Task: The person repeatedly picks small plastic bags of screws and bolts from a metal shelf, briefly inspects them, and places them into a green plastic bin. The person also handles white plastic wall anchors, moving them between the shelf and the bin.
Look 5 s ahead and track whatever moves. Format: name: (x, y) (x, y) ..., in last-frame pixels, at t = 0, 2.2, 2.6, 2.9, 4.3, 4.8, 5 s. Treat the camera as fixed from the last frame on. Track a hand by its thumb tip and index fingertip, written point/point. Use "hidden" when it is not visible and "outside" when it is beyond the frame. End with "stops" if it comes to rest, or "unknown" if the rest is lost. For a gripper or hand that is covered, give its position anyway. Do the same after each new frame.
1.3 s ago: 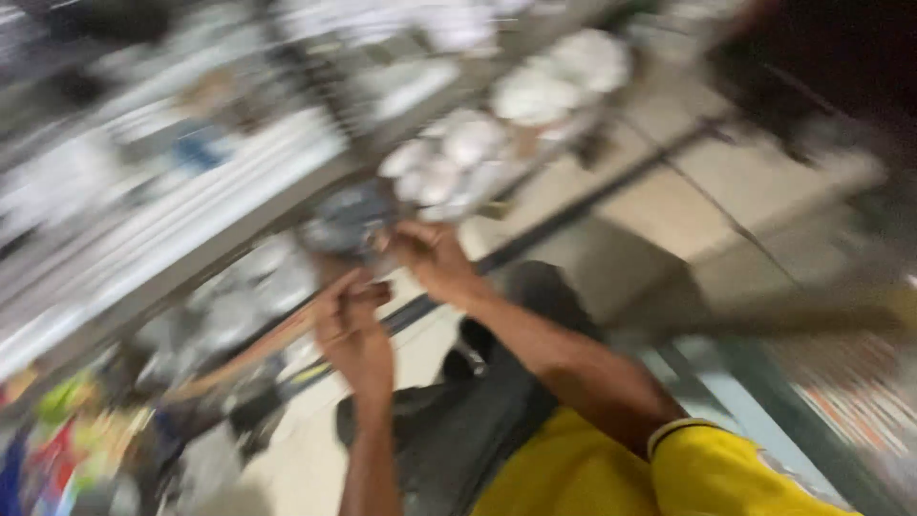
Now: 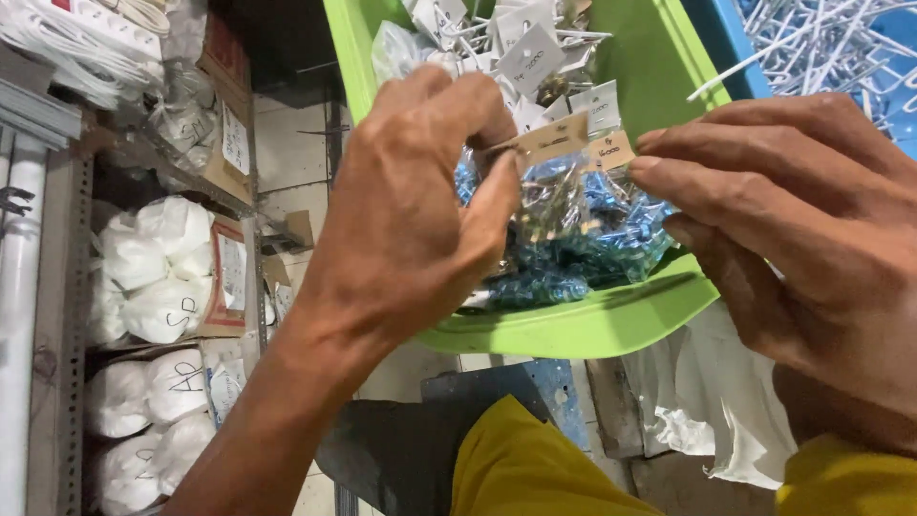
bag of bronze screws with brown tag: (552, 183) hidden outside outside outside outside outside
bag of blue screws with white tag: hidden (452, 506) outside outside outside outside outside
left hand: (506, 162)/(502, 169) outside outside outside outside outside outside
right hand: (664, 221)/(633, 168) (467, 395)/(452, 385) outside outside outside outside outside

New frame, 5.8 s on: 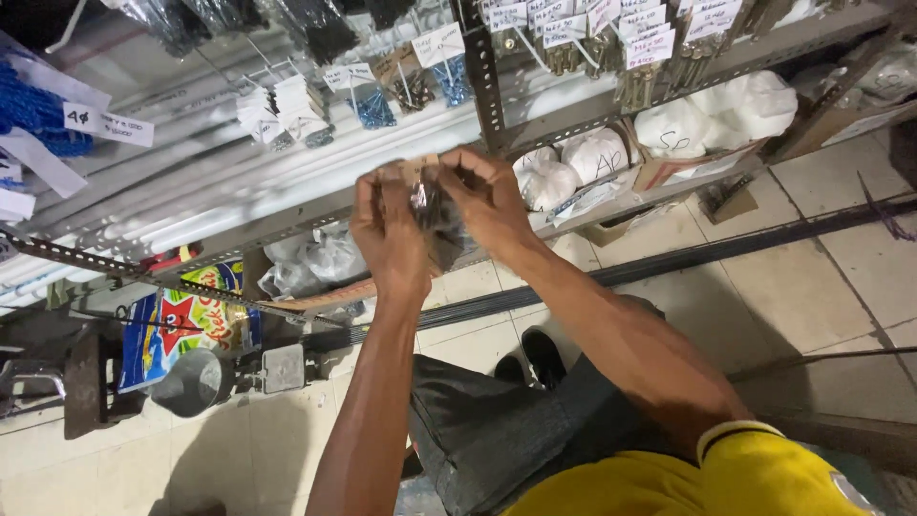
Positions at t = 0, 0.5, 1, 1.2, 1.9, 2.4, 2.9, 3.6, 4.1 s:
bag of bronze screws with brown tag: (428, 198) (410, 119) (413, 110) (408, 102) (420, 93) stops
left hand: (386, 167)/(404, 178) (396, 119)/(401, 130) (398, 104)/(404, 119) (394, 100)/(399, 111) (406, 218)/(407, 236) (666, 278)/(666, 253) outside outside unknown
right hand: (433, 170)/(430, 171) (420, 101)/(416, 110) (425, 94)/(419, 100) (420, 103)/(423, 101) (422, 110)/(432, 136) (747, 345)/(715, 329) unknown

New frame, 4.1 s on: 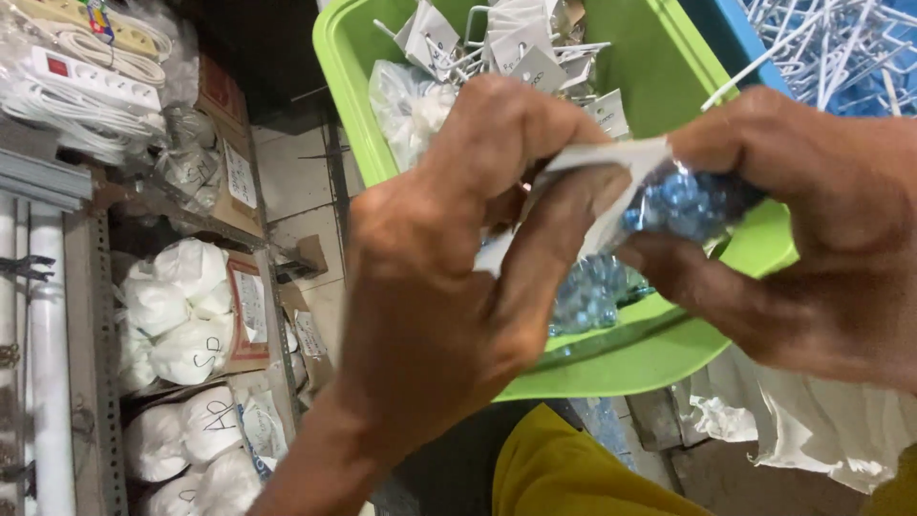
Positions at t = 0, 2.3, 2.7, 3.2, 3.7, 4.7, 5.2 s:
bag of blue screws with white tag: (662, 193) outside outside outside outside outside outside
bag of blue screws with white tag: (552, 280) hidden hidden hidden outside outside outside
left hand: (583, 167)/(580, 161) outside outside outside outside outside outside

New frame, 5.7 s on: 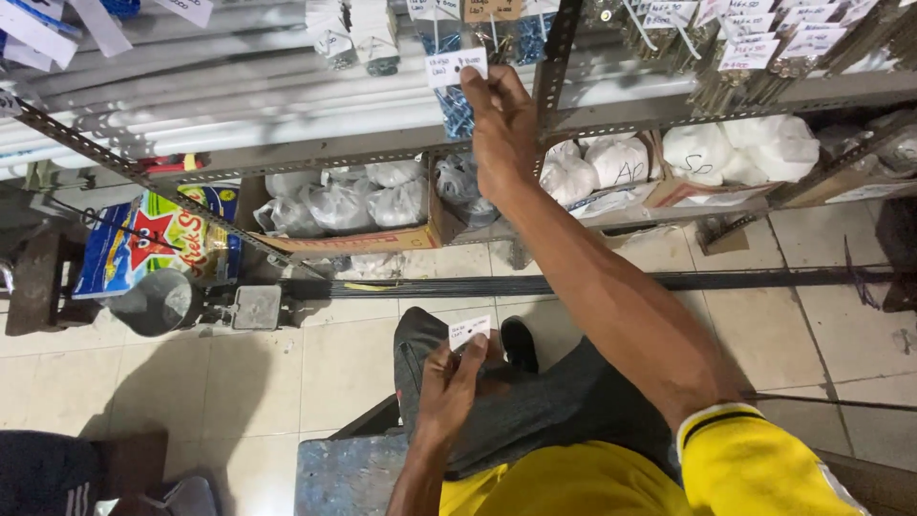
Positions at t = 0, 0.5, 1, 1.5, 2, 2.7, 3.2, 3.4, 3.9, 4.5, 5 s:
bag of blue screws with white tag: (457, 92) (437, 73) (430, 48) (440, 43) (440, 43) (440, 43) (440, 43) (440, 43) (440, 43) (440, 43) hidden
bag of blue screws with white tag: (470, 341) (461, 342) (432, 322) (432, 311) (463, 286) (545, 83) (541, 64) (535, 51) (533, 19) (553, 19) hidden
left hand: (482, 338)/(503, 340) (468, 338)/(489, 346) (434, 314)/(457, 318) (423, 299)/(443, 289) (450, 268)/(476, 268) (487, 302)/(493, 281) (492, 310)/(501, 300) (484, 309)/(502, 305) (486, 313)/(505, 312) (553, 322)/(556, 312) outside
right hand: (465, 77)/(469, 87) (446, 53)/(450, 62) (444, 35)/(446, 34) (460, 195)/(454, 198) (477, 275)/(469, 281) (555, 67)/(550, 77) (550, 46)/(546, 52) (544, 29)/(540, 37) (543, 1)/(540, 19) (647, 245)/(633, 241) outside

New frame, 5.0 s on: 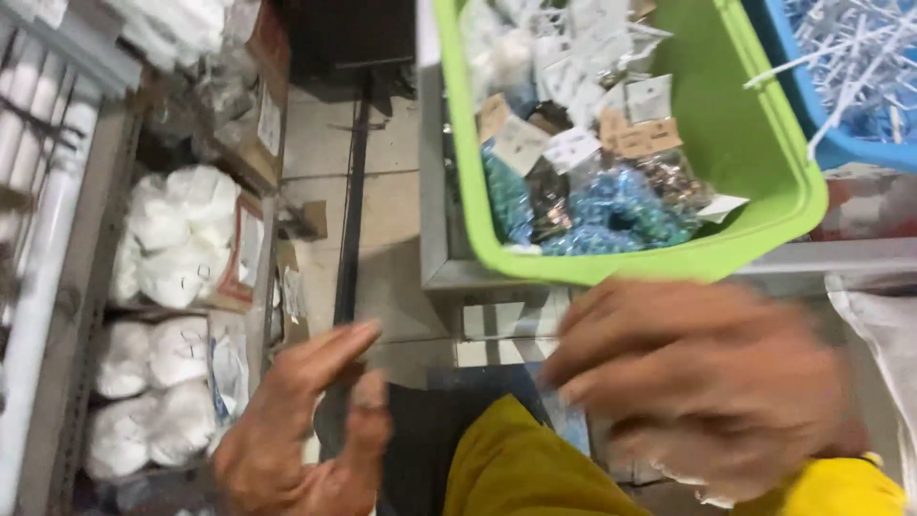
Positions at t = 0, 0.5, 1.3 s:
bag of blue screws with white tag: (590, 175) (587, 168) (378, 195)
left hand: (374, 371)/(377, 334) (483, 167)/(524, 173) (362, 163)/(351, 163)
right hand: (606, 431)/(568, 400) (623, 213)/(584, 167) (609, 186)/(536, 130)

